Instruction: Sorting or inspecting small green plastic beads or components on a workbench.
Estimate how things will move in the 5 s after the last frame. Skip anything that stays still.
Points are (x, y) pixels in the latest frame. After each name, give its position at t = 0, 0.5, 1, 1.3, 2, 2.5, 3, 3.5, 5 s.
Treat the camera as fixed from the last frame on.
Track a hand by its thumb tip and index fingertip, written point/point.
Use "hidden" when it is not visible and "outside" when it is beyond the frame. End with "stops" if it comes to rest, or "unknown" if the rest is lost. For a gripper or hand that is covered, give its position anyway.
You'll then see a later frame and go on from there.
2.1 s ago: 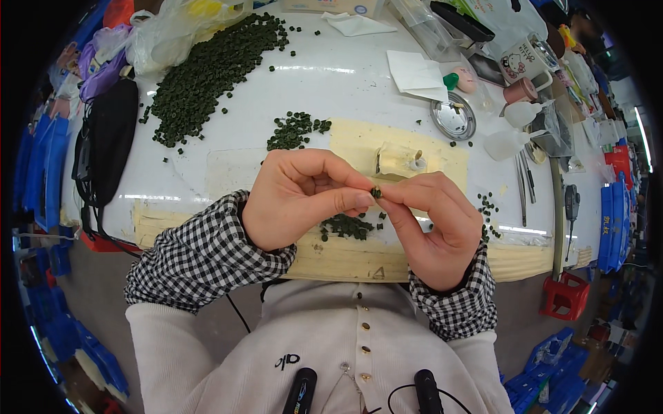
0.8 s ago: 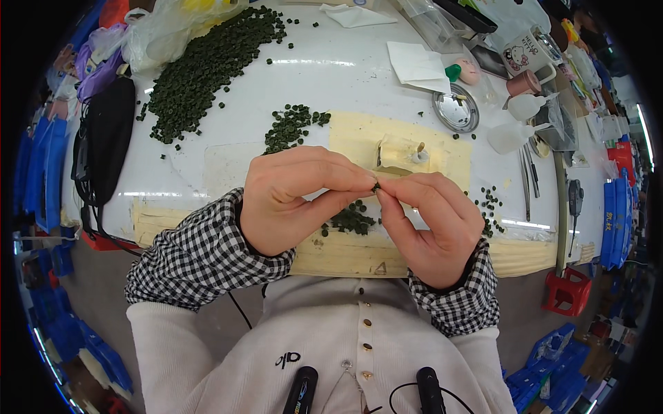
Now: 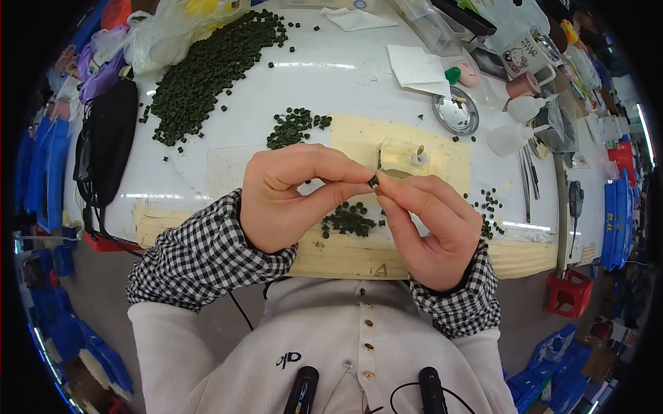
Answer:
thin glue applicator needle: (420, 151) (420, 151) (420, 151) (420, 151) (421, 149) (401, 183) (399, 186) (434, 151) (424, 149)
right hand: (386, 201)/(383, 176) (381, 204)/(377, 176) (382, 205)/(379, 174) (388, 201)/(384, 170) (436, 154)/(443, 141) (417, 170)/(421, 162) (410, 172)/(415, 164) (446, 139)/(458, 144) (389, 213)/(377, 177)

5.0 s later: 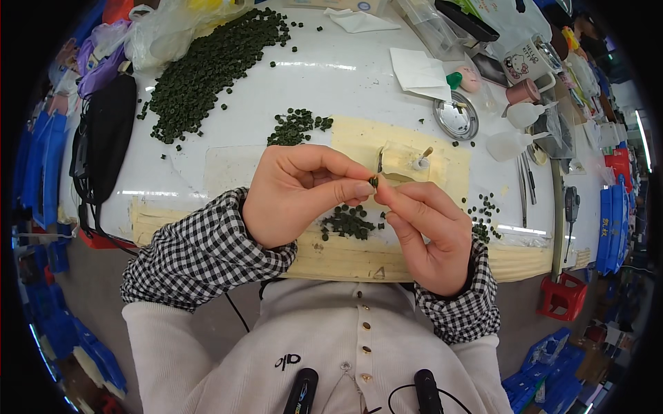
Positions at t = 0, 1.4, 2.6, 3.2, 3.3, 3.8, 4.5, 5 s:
small dark green cap piece: hidden hidden (451, 196) (432, 180) (432, 181) (430, 186) (417, 190) (416, 192)
right hand: (389, 217)/(378, 180) (445, 204)/(453, 205) (458, 208)/(459, 192) (432, 194)/(426, 162) (432, 195)/(424, 165) (429, 200)/(424, 172) (418, 202)/(414, 176) (415, 208)/(412, 176)

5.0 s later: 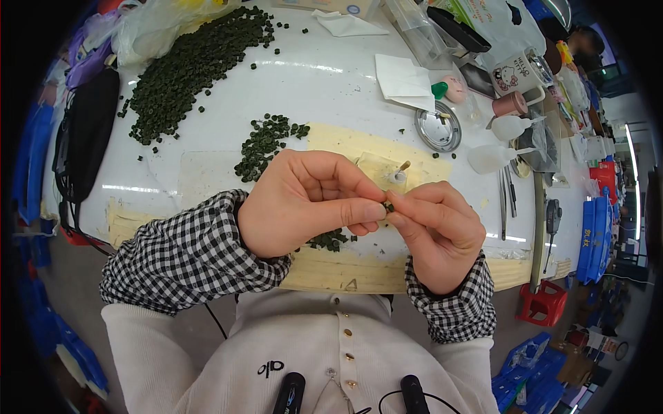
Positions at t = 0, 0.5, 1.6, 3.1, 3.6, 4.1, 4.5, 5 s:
thin glue applicator needle: (404, 167) (404, 167) (404, 167) (404, 194) (403, 200) (402, 168) stops
dark green bead: (386, 207) (380, 186) (374, 184) (378, 193) (377, 195) (375, 182) (374, 177) (372, 183)
small dark green cap piece: (391, 208) (384, 186) (377, 184) (380, 193) (379, 195) (378, 183) (377, 177) (374, 183)
left hand: (370, 211)/(374, 200) (361, 191)/(367, 178) (350, 194)/(367, 179) (356, 202)/(369, 188) (357, 202)/(370, 189) (355, 192)/(367, 176) (351, 188)/(367, 174) (349, 188)/(364, 178)
right hand: (389, 223)/(387, 191) (389, 215)/(386, 180) (385, 213)/(381, 181) (425, 184)/(423, 176) (426, 183)/(423, 177) (415, 167)/(422, 158) (388, 204)/(382, 171) (383, 211)/(377, 176)

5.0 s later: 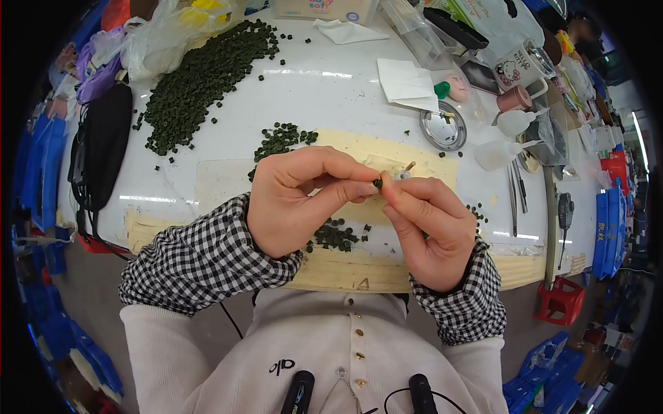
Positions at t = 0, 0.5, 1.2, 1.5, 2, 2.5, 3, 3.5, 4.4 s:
dark green bead: (377, 183) (381, 187) (383, 194) (385, 195) (385, 194) (385, 194) (385, 193) (382, 194) (380, 203)
small dark green cap piece: (379, 183) (384, 187) (385, 194) (387, 195) (387, 194) (387, 194) (387, 193) (384, 194) (381, 203)
left hand: (356, 190)/(370, 178) (361, 196)/(372, 180) (362, 202)/(375, 188) (360, 203)/(374, 188) (362, 203)/(374, 188) (361, 203)/(375, 188) (362, 204)/(376, 188) (359, 202)/(373, 187) (358, 209)/(365, 202)
right hand: (389, 209)/(380, 176) (395, 206)/(393, 182) (395, 206)/(395, 188) stops

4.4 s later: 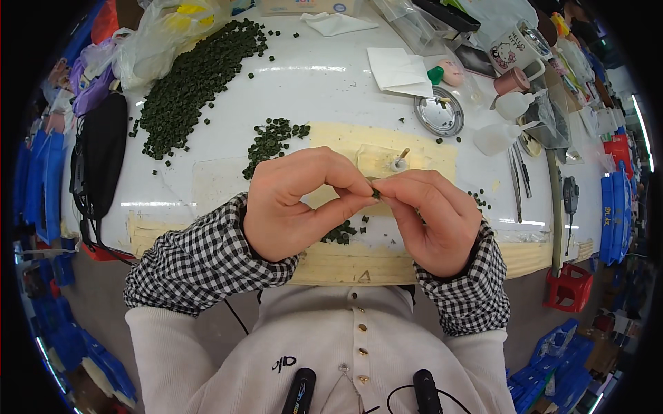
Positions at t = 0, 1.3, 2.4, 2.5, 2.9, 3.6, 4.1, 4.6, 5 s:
dark green bead: (375, 193) (374, 193) (375, 192) (375, 191) (374, 192) (371, 181) (330, 191) hidden hidden
small dark green cap piece: (376, 193) (375, 193) (376, 192) (376, 191) (375, 192) (372, 181) (331, 191) hidden hidden
left hand: (353, 200)/(359, 192) (354, 197)/(361, 185) (350, 193)/(369, 179) (351, 193)/(369, 177) (350, 194)/(366, 182) (348, 186)/(358, 172) (319, 195)/(324, 185) (277, 114)/(279, 103) (298, 143)/(301, 136)

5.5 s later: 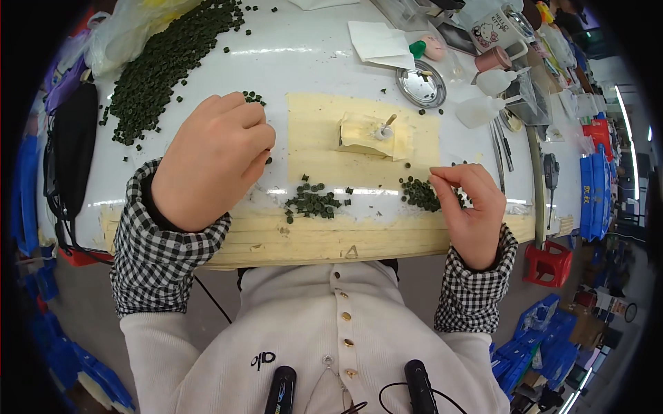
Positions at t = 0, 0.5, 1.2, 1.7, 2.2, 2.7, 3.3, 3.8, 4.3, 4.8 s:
dark green bead: hidden (212, 110) (388, 135) (365, 136) (355, 124) (360, 133) (366, 142) (371, 140) (372, 143) (358, 124)
small dark green cap piece: hidden hidden (409, 141) (373, 136) (388, 134) (387, 138) (381, 144) (375, 138) (375, 143) (361, 123)
left hand: (253, 154)/(257, 146) (202, 121)/(216, 104) (373, 141)/(387, 130) (351, 151)/(367, 125) (336, 134)/(349, 116) (341, 142)/(348, 123) (349, 158)/(356, 138) (350, 153)/(351, 134) (348, 152)/(351, 137) (334, 137)/(344, 120)
right hand: (437, 183)/(441, 173) (409, 191)/(415, 185) (418, 147)/(423, 133) (390, 147)/(390, 130) (393, 147)/(381, 118) (393, 154)/(381, 129) (382, 156)/(377, 134) (377, 158)/(363, 126) (374, 165)/(363, 134) (374, 158)/(359, 128)

